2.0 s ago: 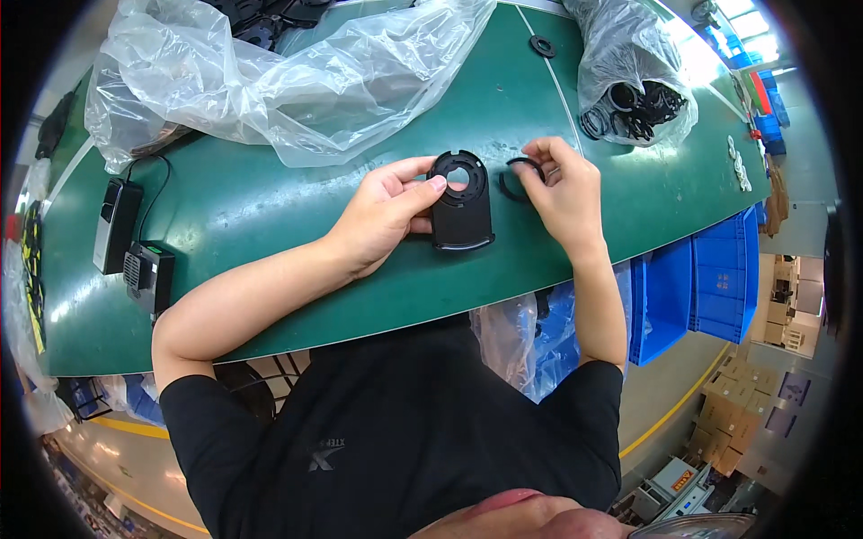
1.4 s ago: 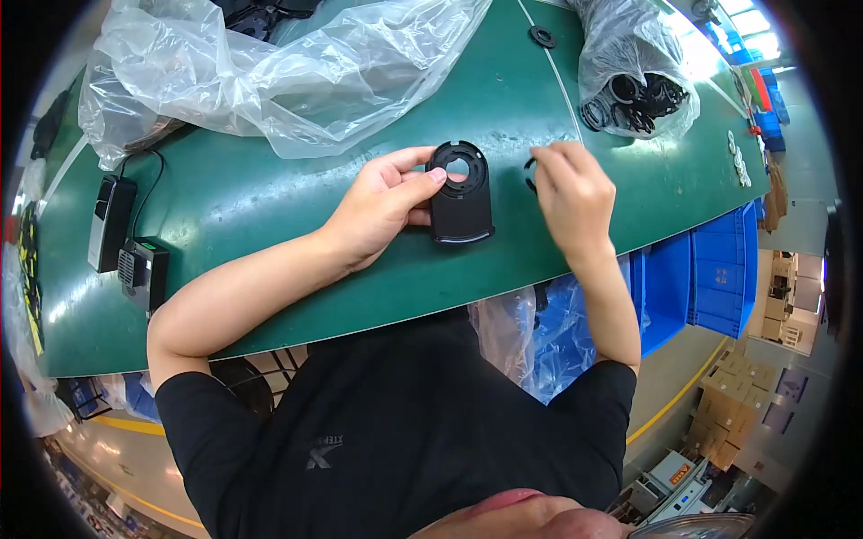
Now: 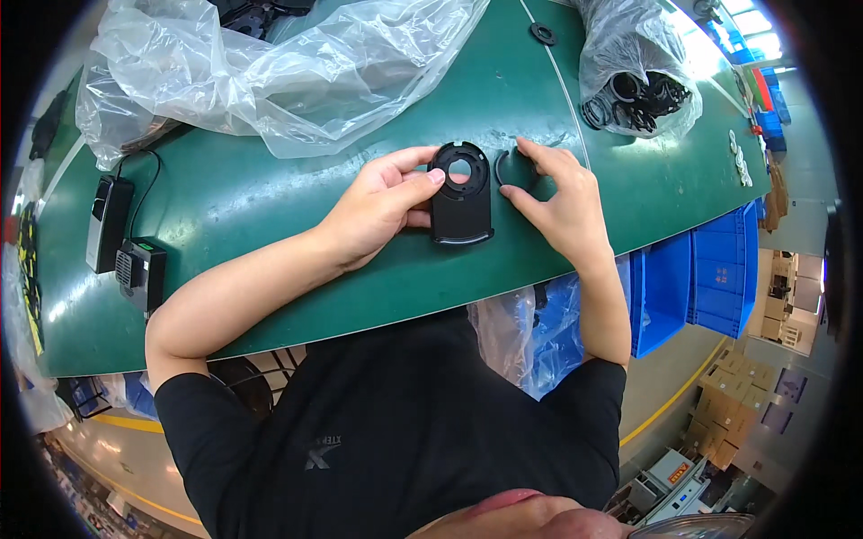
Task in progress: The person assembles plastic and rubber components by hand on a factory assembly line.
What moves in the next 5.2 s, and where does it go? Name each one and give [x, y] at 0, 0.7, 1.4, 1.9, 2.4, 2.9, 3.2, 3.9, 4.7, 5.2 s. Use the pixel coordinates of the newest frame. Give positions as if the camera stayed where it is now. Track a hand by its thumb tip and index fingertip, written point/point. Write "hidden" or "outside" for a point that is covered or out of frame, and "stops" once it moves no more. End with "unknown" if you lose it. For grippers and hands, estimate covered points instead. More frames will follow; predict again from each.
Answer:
black plastic plate with round hole: [461, 195] [462, 194] [461, 194] [461, 217] [460, 221] [464, 216] [464, 196] [464, 194] [463, 209] [466, 212]
black C-shaped clip ring: [516, 171] [463, 171] [461, 172] [466, 191] [466, 197] [469, 190] [466, 173] [465, 170] [459, 186] [463, 192]
left hand: [444, 169]/[463, 157] [443, 172]/[467, 159] [447, 179]/[467, 164] [450, 187]/[469, 186] [448, 189]/[464, 194] [455, 189]/[466, 183] [455, 194]/[464, 175] [453, 197]/[465, 175] [456, 205]/[471, 189] [459, 212]/[471, 192]
right hand: [514, 189]/[527, 140] [466, 194]/[482, 138] [466, 197]/[479, 142] [467, 174]/[464, 156] [464, 173]/[459, 168] [472, 170]/[468, 158] [477, 200]/[488, 147] [489, 190]/[502, 161] [481, 199]/[489, 182] [487, 206]/[494, 188]

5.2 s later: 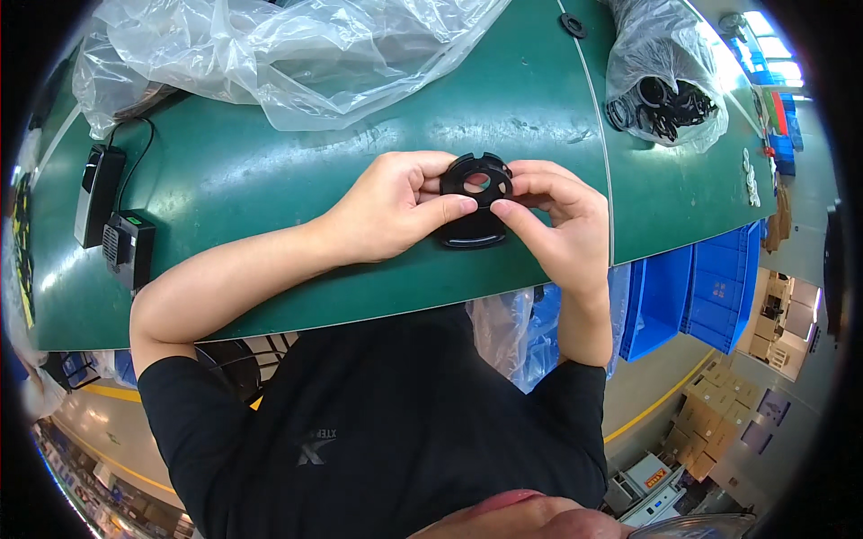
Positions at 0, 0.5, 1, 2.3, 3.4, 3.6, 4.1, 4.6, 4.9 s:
black plastic plate with round hole: [479, 203] [482, 206] [479, 198] [476, 208] [465, 224] [460, 225] [468, 231] [454, 235] [464, 232]
left hand: [472, 203]/[486, 183] [468, 213]/[486, 189] [466, 208]/[481, 183] [469, 217]/[485, 171] [466, 194]/[475, 180] [461, 191]/[471, 183] [470, 195]/[478, 191] [457, 185]/[467, 184] [469, 185]/[477, 188]
right hand: [502, 199]/[511, 181] [501, 214]/[517, 201] [497, 210]/[516, 197] [509, 188]/[504, 171] [489, 198]/[494, 189] [478, 200]/[478, 189] [485, 203]/[482, 192] [475, 198]/[469, 192] [484, 191]/[476, 188]

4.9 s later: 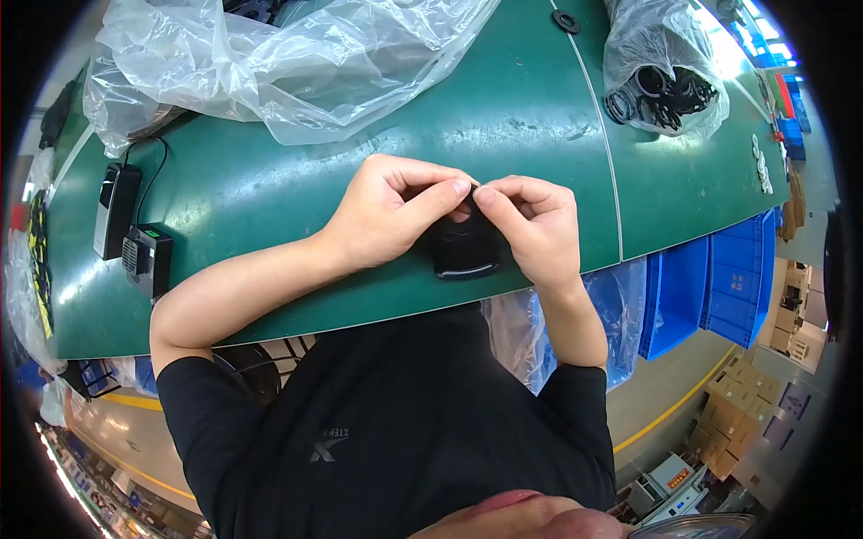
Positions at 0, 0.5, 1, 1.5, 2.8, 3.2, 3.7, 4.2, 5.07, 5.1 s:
black plastic plate with round hole: [465, 233] [486, 224] [478, 230] [484, 206] [491, 213] [490, 223] [526, 341] [545, 300] hidden hidden
left hand: [466, 187]/[476, 189] [471, 208]/[486, 204] [471, 185]/[476, 209] [469, 200]/[485, 173] [473, 208]/[491, 186] [469, 186]/[487, 203] [447, 177]/[465, 175] [441, 181]/[459, 171] [478, 215]/[497, 205] [480, 216]/[499, 206]
right hand: [483, 192]/[476, 190] [508, 172]/[501, 182] [504, 187]/[491, 179] [507, 198]/[507, 150] [508, 187]/[504, 161] [514, 201]/[504, 185] [541, 329]/[533, 309] [562, 310]/[563, 320] [603, 268]/[591, 237] [589, 218]/[574, 186]

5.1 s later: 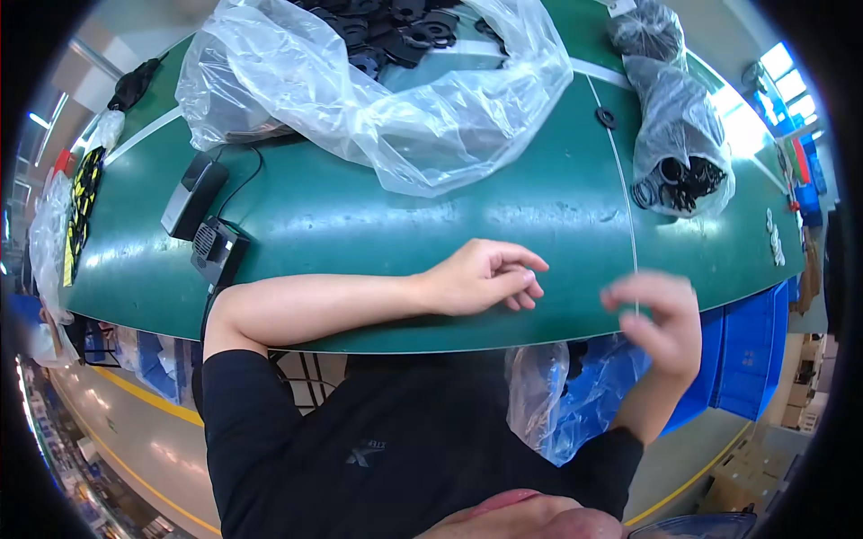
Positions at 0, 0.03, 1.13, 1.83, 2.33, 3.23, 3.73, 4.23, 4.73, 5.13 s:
black plastic plate with round hole: hidden hidden [465, 40] [522, 249] [526, 250] [522, 258] stops
black notched washer: [605, 117] [605, 117] [605, 117] [605, 117] [593, 127] [526, 234] stops
black C-shaped clip ring: hidden hidden hidden hidden hidden hidden [656, 195] [657, 201] [575, 238] [569, 242]
black C-shaped clip ring: hidden hidden hidden hidden hidden [647, 189] [647, 189] [638, 205] stops
left hand: [530, 275]/[544, 270] [531, 276]/[546, 271] [533, 267]/[548, 260] [508, 218]/[523, 226] [517, 222]/[531, 228] [520, 238]/[532, 233] [518, 235]/[529, 232] [520, 235]/[530, 232] [520, 229]/[533, 231] [516, 226]/[529, 224]
right hand: [624, 320]/[616, 295] [616, 279]/[607, 254] [467, 45]/[469, 41] [590, 163]/[591, 158] [609, 124]/[607, 129] [558, 231]/[557, 224] [647, 196]/[650, 194] [674, 193]/[671, 186] [565, 254]/[575, 241] [568, 259]/[580, 225]

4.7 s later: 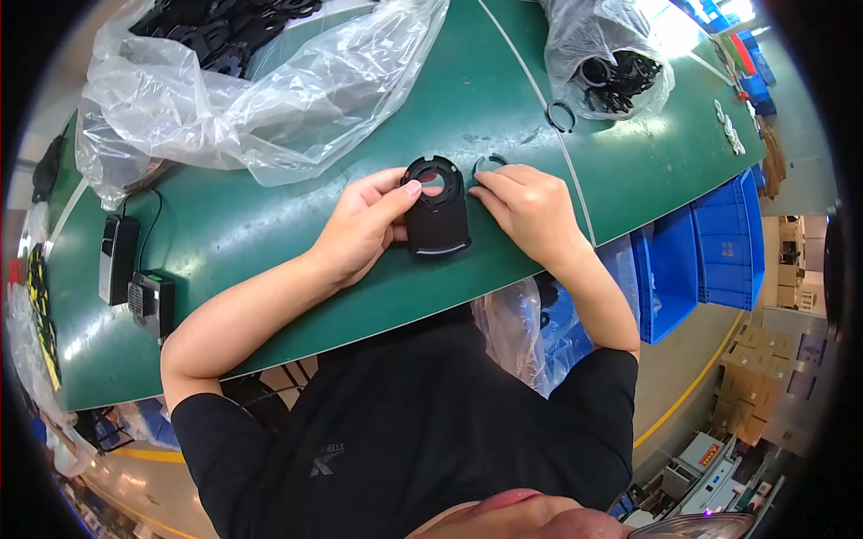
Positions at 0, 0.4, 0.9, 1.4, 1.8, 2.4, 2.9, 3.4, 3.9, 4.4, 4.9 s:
black plastic plate with round hole: [437, 209] [435, 210] [437, 206] [437, 204] [436, 209] [443, 232] [442, 240] [445, 214] [443, 214] [444, 212] [447, 219]
black notched washer: [433, 182] [433, 186] [435, 183] [435, 180] [432, 184] [443, 207] [446, 214] [445, 190] [442, 191] [442, 190] [447, 198]
black C-shaped clip ring: [491, 171] [485, 177] [492, 162] [437, 182] [435, 185] [445, 210] [448, 217] [447, 191] [444, 193] [444, 190] [450, 200]
left hand: [418, 182]/[437, 178] [413, 180]/[432, 172] [416, 178]/[439, 169] [415, 182]/[442, 174] [423, 189]/[445, 183] [436, 205]/[453, 197] [429, 205]/[448, 214] [435, 205]/[445, 187] [434, 215]/[443, 192] [433, 215]/[442, 190] [436, 223]/[447, 194]
right hand: [484, 191]/[492, 175] [489, 195]/[492, 156] [490, 182]/[505, 132] [445, 205]/[453, 152] [445, 210]/[449, 161] [446, 188]/[443, 181] [441, 192]/[438, 193] [463, 208]/[470, 164] [460, 214]/[469, 172] [472, 206]/[476, 181] unknown

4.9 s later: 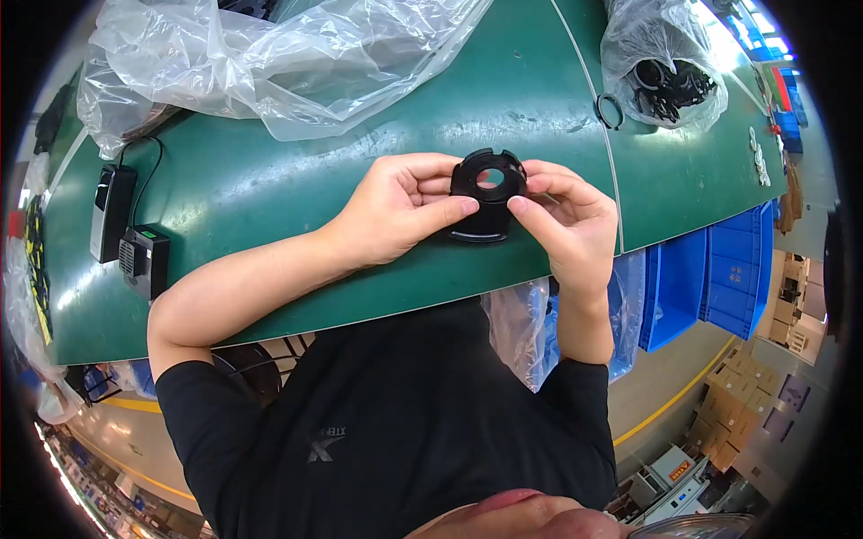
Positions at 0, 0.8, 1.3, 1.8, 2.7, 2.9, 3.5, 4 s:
black plastic plate with round hole: [484, 199] [485, 208] [477, 205] [477, 205] [474, 199] [474, 199] [478, 229] [470, 229]
black notched washer: [489, 178] [489, 191] [479, 186] [480, 188] [477, 181] [477, 176] [470, 198] [466, 199]

